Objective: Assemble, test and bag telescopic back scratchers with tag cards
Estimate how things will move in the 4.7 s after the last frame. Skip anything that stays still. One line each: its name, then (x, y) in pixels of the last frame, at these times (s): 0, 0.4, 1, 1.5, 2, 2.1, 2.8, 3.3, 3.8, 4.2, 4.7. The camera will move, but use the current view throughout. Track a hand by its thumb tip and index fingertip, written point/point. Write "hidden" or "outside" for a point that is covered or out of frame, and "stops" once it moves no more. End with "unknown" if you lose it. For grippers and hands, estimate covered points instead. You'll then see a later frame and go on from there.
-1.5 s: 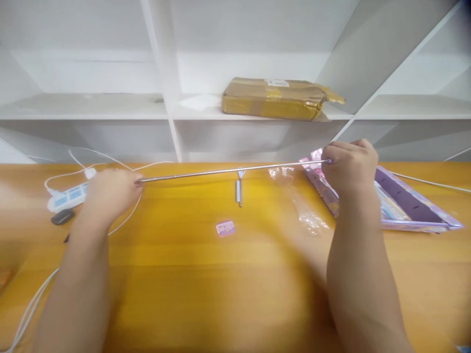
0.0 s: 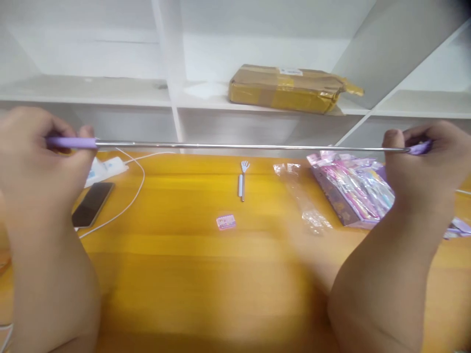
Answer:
purple telescopic back scratcher: (239, 147) (244, 148) (259, 150) (264, 155) (270, 159) (264, 158) (209, 176) (197, 179) (196, 182) (218, 147) (216, 146)

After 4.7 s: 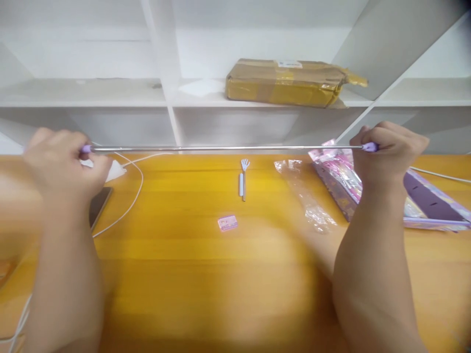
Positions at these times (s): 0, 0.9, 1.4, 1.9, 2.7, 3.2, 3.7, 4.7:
purple telescopic back scratcher: (213, 148) (222, 148) (227, 149) (213, 156) (202, 168) (193, 186) (188, 173) (187, 167)
left hand: (100, 159)/(83, 160) (108, 158)/(97, 157) unknown
right hand: (361, 133)/(368, 152) (369, 146)/(384, 146) (372, 135)/(386, 140) (338, 133)/(353, 139) (292, 158)/(289, 162) (243, 186)/(240, 193) (244, 178)/(248, 172) (258, 178)/(246, 165)

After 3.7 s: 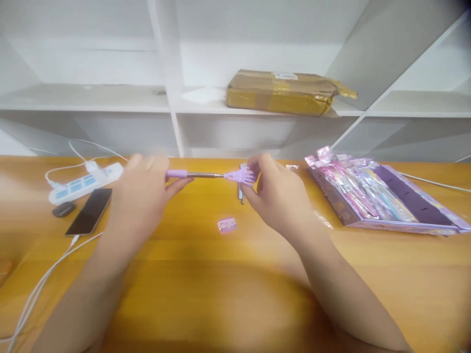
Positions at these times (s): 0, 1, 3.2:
purple telescopic back scratcher: (191, 175) (191, 169) (262, 127)
left hand: (185, 179)/(169, 183) (178, 173)/(172, 175) (96, 138)/(102, 141)
right hand: (244, 180)/(248, 174) (257, 179)/(246, 167) unknown

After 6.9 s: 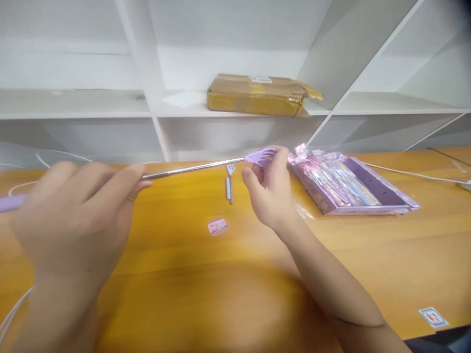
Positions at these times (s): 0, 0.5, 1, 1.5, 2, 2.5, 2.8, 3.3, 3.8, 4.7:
purple telescopic back scratcher: (144, 177) (166, 179) (170, 192) (172, 189) (178, 191) (177, 191) (175, 189) (170, 188) (164, 158) (187, 149)
left hand: (142, 184)/(138, 177) (153, 188)/(159, 180) (179, 195)/(184, 189) (179, 190)/(178, 190) (182, 194)/(182, 194) (181, 194)/(183, 194) (183, 193)/(178, 190) (175, 193)/(161, 201) (79, 171)/(54, 178) (83, 162)/(61, 169)
right hand: (242, 169)/(256, 160) (253, 166)/(269, 144) (212, 205)/(219, 180) (217, 187)/(222, 188) (217, 194)/(215, 188) (216, 196)/(221, 197) (217, 190)/(218, 189) (224, 186)/(217, 188) (309, 138)/(296, 145) (358, 140)/(341, 135)

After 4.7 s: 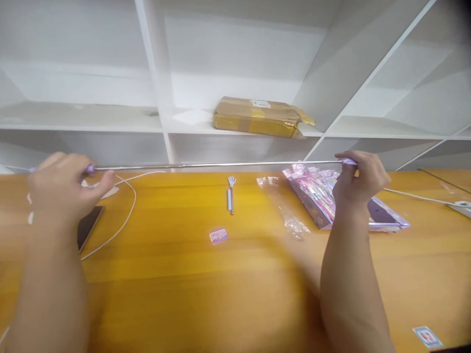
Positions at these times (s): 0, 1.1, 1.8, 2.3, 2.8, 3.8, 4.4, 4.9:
purple telescopic back scratcher: (199, 165) (218, 168) (216, 229) (212, 244) (208, 239) (218, 239) (218, 252) (250, 222)
clear plastic sleeve bag: (278, 208) (278, 208) (278, 208) (278, 208) (286, 213) (213, 279) (223, 281) (179, 226)
left hand: (111, 172)/(93, 177) (160, 177)/(159, 177) (215, 236)/(208, 245) (212, 251)/(207, 265) (207, 246)/(212, 246) (222, 275)/(228, 263) (225, 298)/(228, 299) (182, 228)/(181, 229)
right hand: (349, 164)/(335, 158) (316, 167)/(313, 164) (242, 206)/(242, 204) (286, 205)/(288, 202) (288, 207)/(288, 208) (220, 264)/(208, 250) (211, 263)/(205, 258) (253, 220)/(240, 220)

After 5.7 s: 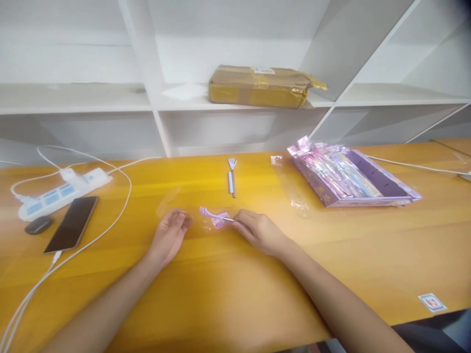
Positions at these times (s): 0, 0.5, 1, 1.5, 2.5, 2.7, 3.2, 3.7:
purple telescopic back scratcher: (235, 222) (233, 224) (229, 231) (227, 233) (217, 236) (206, 227) (200, 231) (196, 223)
clear plastic sleeve bag: (180, 212) (174, 209) (166, 208) (172, 210) (183, 222) (163, 212) (157, 214) (152, 212)
left hand: (184, 215)/(183, 214) (196, 219)/(197, 221) (185, 215)/(186, 217) (193, 220)/(196, 221) (201, 229)/(206, 235) (186, 218)/(192, 221) (201, 230)/(207, 235) (191, 220)/(197, 221)
right hand: (235, 223)/(232, 226) (232, 225)/(224, 228) (228, 232)/(232, 241) (226, 233)/(226, 240) (220, 241)/(217, 222) (224, 234)/(221, 219) (222, 238)/(221, 218) (236, 236)/(225, 224)

